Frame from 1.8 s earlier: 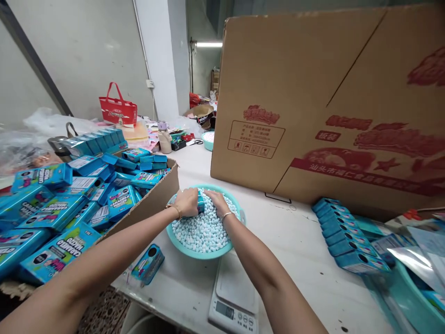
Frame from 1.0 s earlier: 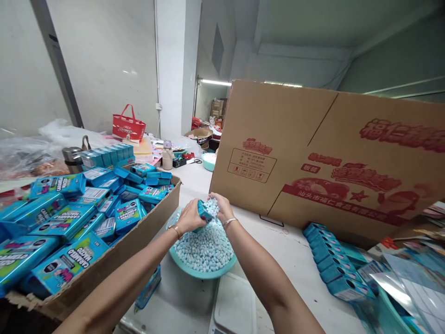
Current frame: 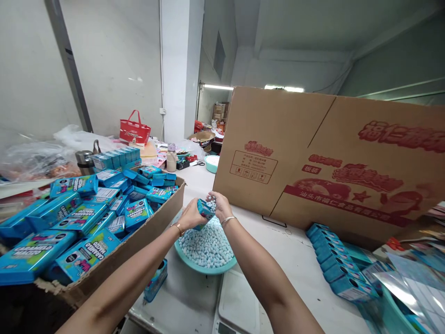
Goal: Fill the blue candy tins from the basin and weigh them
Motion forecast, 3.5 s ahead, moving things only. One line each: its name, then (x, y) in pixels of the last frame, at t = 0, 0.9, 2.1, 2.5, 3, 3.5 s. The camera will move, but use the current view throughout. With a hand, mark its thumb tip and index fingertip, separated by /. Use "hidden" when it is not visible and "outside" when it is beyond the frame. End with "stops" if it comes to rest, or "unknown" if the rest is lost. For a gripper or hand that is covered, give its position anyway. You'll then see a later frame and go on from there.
blue candy tin: (206, 205) (203, 225) (209, 209) stops
blue candy tin: (204, 212) (201, 232) (207, 216) stops
left hand: (208, 220)/(203, 206) (192, 238)/(202, 224) (211, 223)/(207, 209) stops
right hand: (209, 193)/(210, 194) (222, 225)/(224, 219) (213, 198)/(214, 199) stops

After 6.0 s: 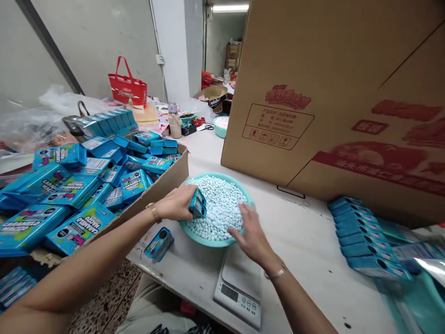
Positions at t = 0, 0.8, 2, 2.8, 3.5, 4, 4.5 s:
blue candy tin: (200, 200) (213, 188) (207, 188) (221, 232) (253, 256) stops
blue candy tin: (195, 208) (210, 196) (207, 200) (212, 253) (242, 272) (185, 257) (188, 254)
left hand: (193, 215)/(201, 198) (211, 203)/(209, 184) (209, 203)/(205, 183) (222, 269)/(220, 220) (247, 283)/(243, 243) (193, 264)/(190, 247) (181, 280)/(172, 252)
right hand: (234, 228)/(239, 205) (216, 178)/(214, 180) (216, 175)/(210, 176) (273, 226)/(242, 208) (270, 251)/(262, 247) (213, 223)/(215, 200) (214, 191)/(214, 192)

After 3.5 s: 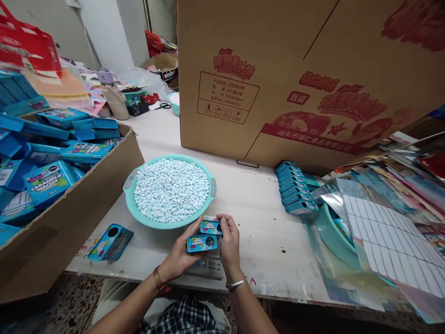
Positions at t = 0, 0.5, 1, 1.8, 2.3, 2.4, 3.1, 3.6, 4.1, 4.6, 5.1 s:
blue candy tin: (211, 227) (209, 230) (209, 230) (214, 227) (193, 190) (188, 188) (182, 183) (188, 185) (218, 224) (211, 230) (211, 230)
blue candy tin: (202, 244) (141, 251) (146, 244) stops
handful of pale blue candies: hidden hidden hidden hidden (198, 190) (192, 192) (185, 192) (202, 194) hidden hidden hidden
left hand: (205, 253)/(202, 219) (152, 254)/(149, 238) (139, 274)/(120, 251) (211, 237)/(208, 213) (191, 191)/(207, 175) (186, 188)/(202, 172) (178, 189)/(194, 171) (190, 192)/(197, 171) (214, 230)/(214, 215) (191, 240)/(189, 224) (178, 216)/(185, 214)
right hand: (225, 219)/(219, 218) (169, 208)/(169, 184) (168, 175)/(169, 177) (235, 198)/(229, 201) (205, 179)/(199, 180) (197, 180)/(192, 180) (188, 182)/(187, 183) (206, 185)/(209, 184) (269, 216)/(266, 216) (266, 225)/(263, 219) (255, 222)/(253, 217)

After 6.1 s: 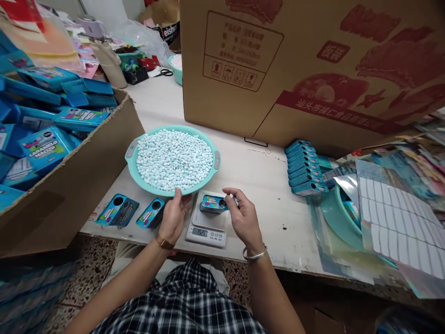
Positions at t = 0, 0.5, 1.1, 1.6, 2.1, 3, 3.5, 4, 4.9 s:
blue candy tin: (213, 204) (213, 204) (213, 204) (213, 204) (226, 197) (241, 160) stops
blue candy tin: (152, 213) (152, 213) (152, 213) (152, 213) (152, 213) (148, 214) (187, 218) (220, 200) (216, 203)
handful of pale blue candies: hidden hidden hidden hidden (267, 216) (253, 206) (261, 214) (267, 216) (235, 197)
left hand: (181, 188)/(188, 186) (197, 215)/(190, 200) (179, 216)/(178, 203) (194, 211)/(197, 185) (222, 194)/(226, 192) (160, 218)/(145, 198) (184, 224)/(192, 211) (173, 200)/(138, 163) (222, 215)/(223, 195)
right hand: (228, 196)/(223, 191) (229, 195)/(226, 187) (222, 208)/(219, 191) (276, 202)/(280, 199) (270, 209)/(272, 205) (257, 200)/(260, 196) (264, 209)/(267, 205) (275, 208)/(273, 206) (244, 187)/(244, 184)

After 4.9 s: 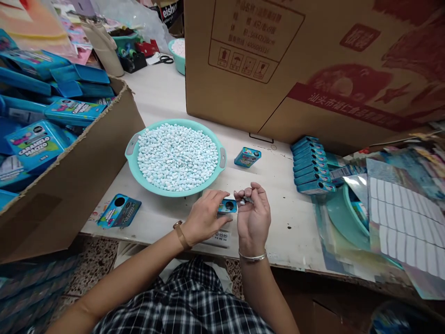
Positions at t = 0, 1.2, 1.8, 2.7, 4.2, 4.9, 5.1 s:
blue candy tin: (225, 206) (219, 206) (219, 206) (226, 205) (224, 205) (243, 184) (254, 165)
left hand: (230, 217)/(232, 196) (160, 203)/(158, 190) (146, 233)/(145, 223) (230, 214)/(231, 197) (225, 209)/(228, 206) (244, 187)/(246, 184) (255, 168)/(258, 163)
right hand: (255, 189)/(255, 186) (225, 160)/(220, 156) (166, 151)/(168, 153) (253, 172)/(247, 175) (237, 204)/(231, 199) (293, 206)/(282, 203) (290, 207)/(279, 203)

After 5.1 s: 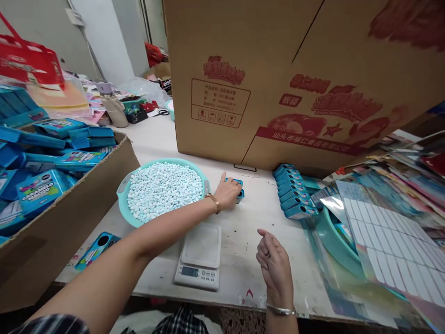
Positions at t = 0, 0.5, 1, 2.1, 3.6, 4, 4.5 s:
blue candy tin: (97, 250) (94, 256) (90, 263) (133, 186) hidden (42, 241) (68, 233)
blue candy tin: hidden hidden hidden hidden outside (60, 204) (74, 199)
left hand: (236, 197)/(238, 193) (135, 212)/(122, 188) (106, 258)/(102, 241) (137, 193)/(143, 179) unknown
right hand: (266, 234)/(259, 231) (268, 240)/(265, 237) (232, 212)/(231, 212) (209, 177)/(206, 182) outside/(2, 160) (65, 192)/(88, 203) (136, 189)/(141, 189)

